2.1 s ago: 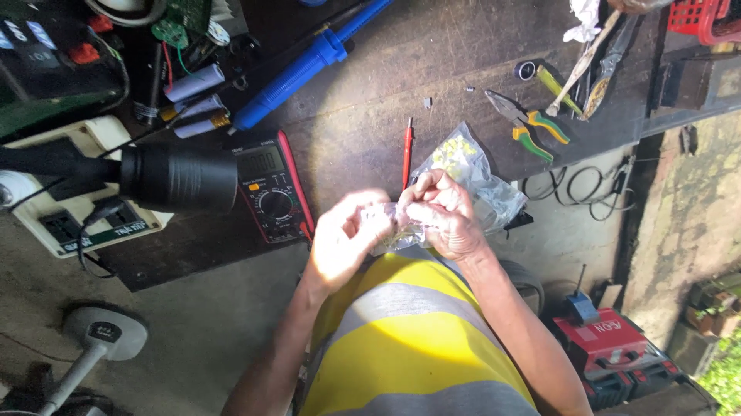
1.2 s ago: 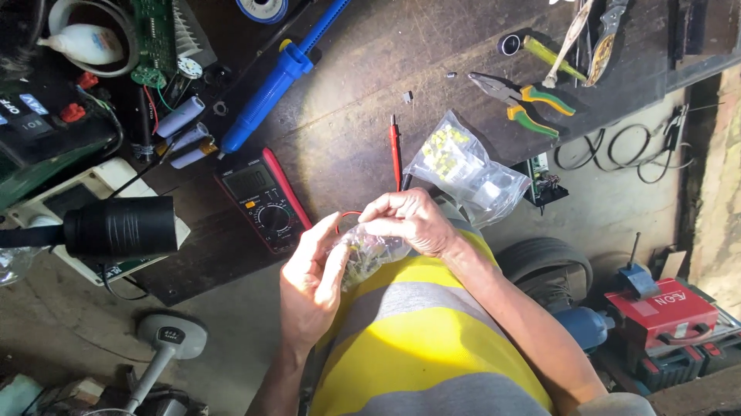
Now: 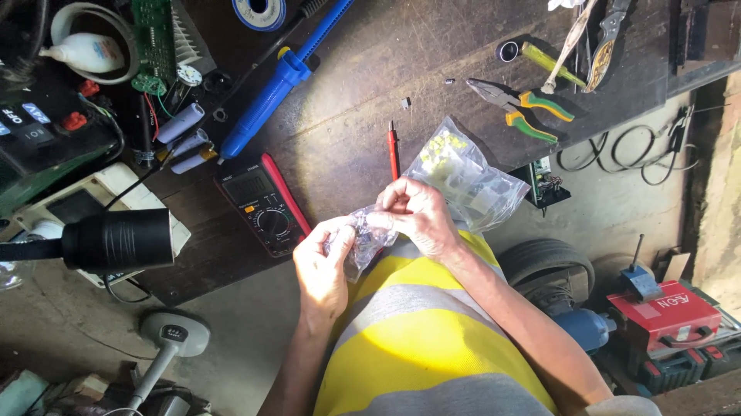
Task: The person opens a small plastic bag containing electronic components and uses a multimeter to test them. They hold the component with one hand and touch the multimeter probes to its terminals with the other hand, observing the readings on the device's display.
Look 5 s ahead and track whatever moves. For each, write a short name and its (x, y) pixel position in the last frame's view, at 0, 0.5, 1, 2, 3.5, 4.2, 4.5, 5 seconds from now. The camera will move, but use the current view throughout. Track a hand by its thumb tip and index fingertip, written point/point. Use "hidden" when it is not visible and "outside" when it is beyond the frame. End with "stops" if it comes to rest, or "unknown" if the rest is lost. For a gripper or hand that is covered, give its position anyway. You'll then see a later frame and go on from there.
small clear bag of grey components: (367, 237) (364, 229) (349, 147) stops
red and black digital multimeter: (264, 208) (264, 208) (241, 186) (309, 195) stops
red and black test probes with leads: (394, 156) (394, 156) (394, 156) (394, 156) (413, 200) (393, 203) (406, 205) (415, 227)
small grey capacitor: hidden hidden hidden hidden (348, 220) (356, 225) (360, 226) (367, 230)
left hand: (352, 229)/(352, 220) (354, 215)/(355, 209) (314, 189)/(262, 167) (363, 233)/(363, 221) (346, 232)/(343, 211) (331, 219)/(324, 210) (315, 212)/(320, 197) (374, 234)/(384, 227)
right hand: (369, 222)/(381, 208) (375, 213)/(373, 206) (397, 194)/(396, 184) (383, 219)/(381, 227) (408, 195)/(411, 192) (383, 201)/(387, 195) (394, 204)/(393, 196) (404, 230)/(404, 217)

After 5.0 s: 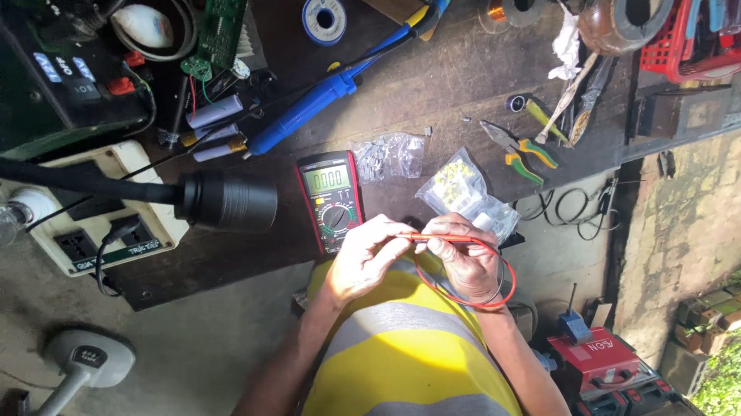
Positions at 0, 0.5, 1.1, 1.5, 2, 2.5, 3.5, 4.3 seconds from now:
red and black test probes with leads: (442, 238) (457, 251) (429, 217) (437, 230) (437, 235) (433, 239) stops
small grey capacitor: (399, 236) (418, 246) (377, 236) (392, 232) (405, 242) stops
left hand: (407, 240)/(416, 234) (416, 249)/(419, 252) (376, 243)/(376, 227) (386, 239)/(387, 229) (402, 245)/(408, 237) stops
right hand: (429, 241)/(430, 229) (430, 245)/(421, 237) (413, 207)/(411, 198) (441, 218)/(430, 214) (447, 222)/(431, 225) (444, 227)/(427, 233) stops

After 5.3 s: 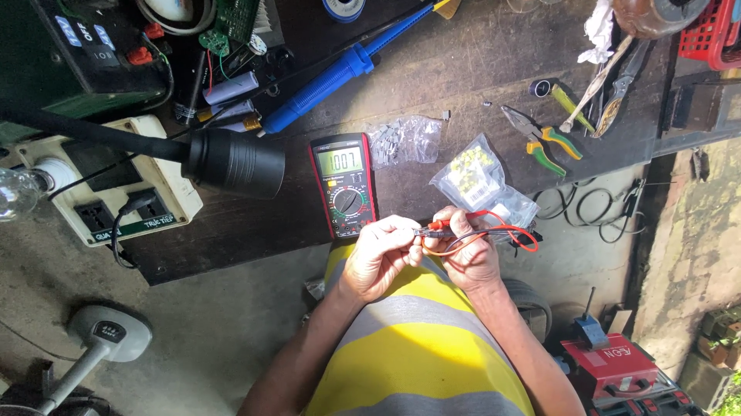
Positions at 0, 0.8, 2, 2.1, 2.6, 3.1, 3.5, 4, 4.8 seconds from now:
left hand: (411, 231)/(418, 227) (407, 228)/(414, 222) (410, 228)/(410, 215) stops

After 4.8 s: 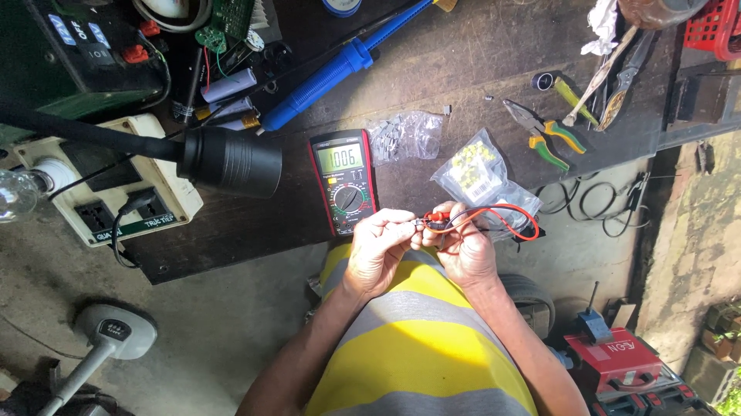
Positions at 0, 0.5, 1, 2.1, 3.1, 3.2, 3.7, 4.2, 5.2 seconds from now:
red and black test probes with leads: (442, 221) (442, 220) (479, 210) (515, 213) (481, 216) (479, 216) (472, 219) (471, 222) (468, 225)
small grey capacitor: (417, 223) (417, 224) (418, 185) (410, 80) stops
small grey capacitor: (447, 110) (447, 110) (447, 110) hidden (444, 212) (443, 213) (440, 218) (441, 222) (440, 227)
left hand: (410, 226)/(413, 214) (411, 227)/(413, 215) (412, 189)/(412, 183) (471, 172)/(469, 165) (443, 219)/(438, 204) (442, 220)/(437, 204) (440, 224)/(435, 210) (440, 228)/(435, 214) (438, 231)/(436, 218)
right hand: (453, 207)/(436, 212) (454, 208)/(437, 213) (488, 207)/(478, 210) (522, 211)/(511, 203) (489, 208)/(474, 210) (488, 209)/(473, 211) (483, 211)/(467, 213) (483, 212)/(469, 219) (481, 214)/(469, 221)

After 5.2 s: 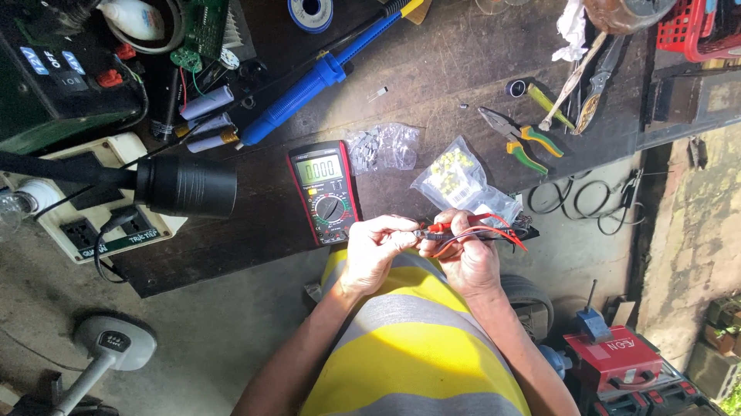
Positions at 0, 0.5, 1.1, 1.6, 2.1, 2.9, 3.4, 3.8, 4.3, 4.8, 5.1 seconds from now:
left hand: (414, 237)/(412, 225) (416, 237)/(415, 223) (415, 237)/(414, 223) (415, 237)/(414, 223) (413, 238)/(412, 223) (407, 221)/(417, 223) (407, 222)/(417, 226) (405, 224)/(414, 229) stops
right hand: (457, 220)/(446, 227) (459, 217)/(448, 226) (459, 220)/(453, 230) (459, 218)/(451, 230) (458, 218)/(451, 229) (453, 213)/(438, 218) (451, 214)/(435, 218) (449, 215)/(431, 220) (448, 218)/(431, 224) stops

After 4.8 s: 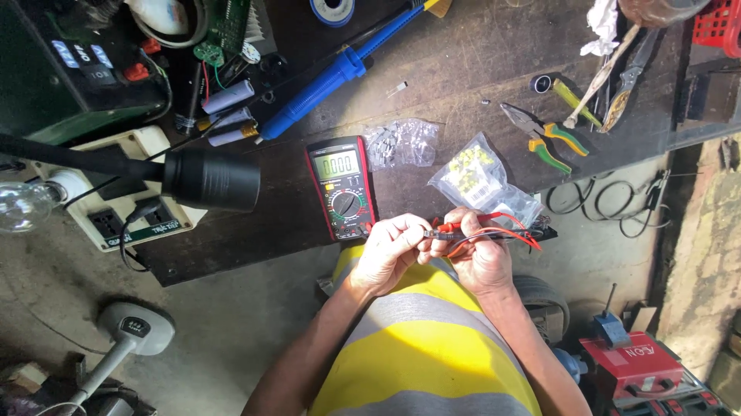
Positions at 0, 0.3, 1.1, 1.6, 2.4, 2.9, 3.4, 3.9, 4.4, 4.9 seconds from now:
red and black test probes with leads: (453, 230) (454, 232) (461, 233) (463, 233) (467, 229) (486, 223) (440, 186) (475, 178) (475, 178) hidden
small grey capacitor: (402, 86) (402, 86) (402, 86) (402, 86) (402, 86) (407, 116) (413, 146) (418, 175) (439, 177) (428, 153)
small grey capacitor: (426, 233) (427, 234) (432, 236) (434, 235) (437, 231) (452, 123) (466, 16) stops
left hand: (421, 225)/(429, 230) (422, 226)/(430, 231) (427, 226)/(435, 231) (427, 226)/(435, 231) (431, 222)/(439, 226) (451, 89)/(453, 84) (405, 95)/(402, 88) (413, 186)/(416, 175) (432, 178)/(436, 176) (422, 162)/(421, 164)
right hand: (464, 218)/(448, 223) (466, 219)/(451, 224) (469, 217)/(454, 223) (469, 217)/(455, 224) (472, 213)/(458, 220) (442, 215)/(438, 210) (409, 203)/(417, 181) (466, 173)/(482, 155) (447, 181)/(441, 177) (437, 157)/(433, 146)

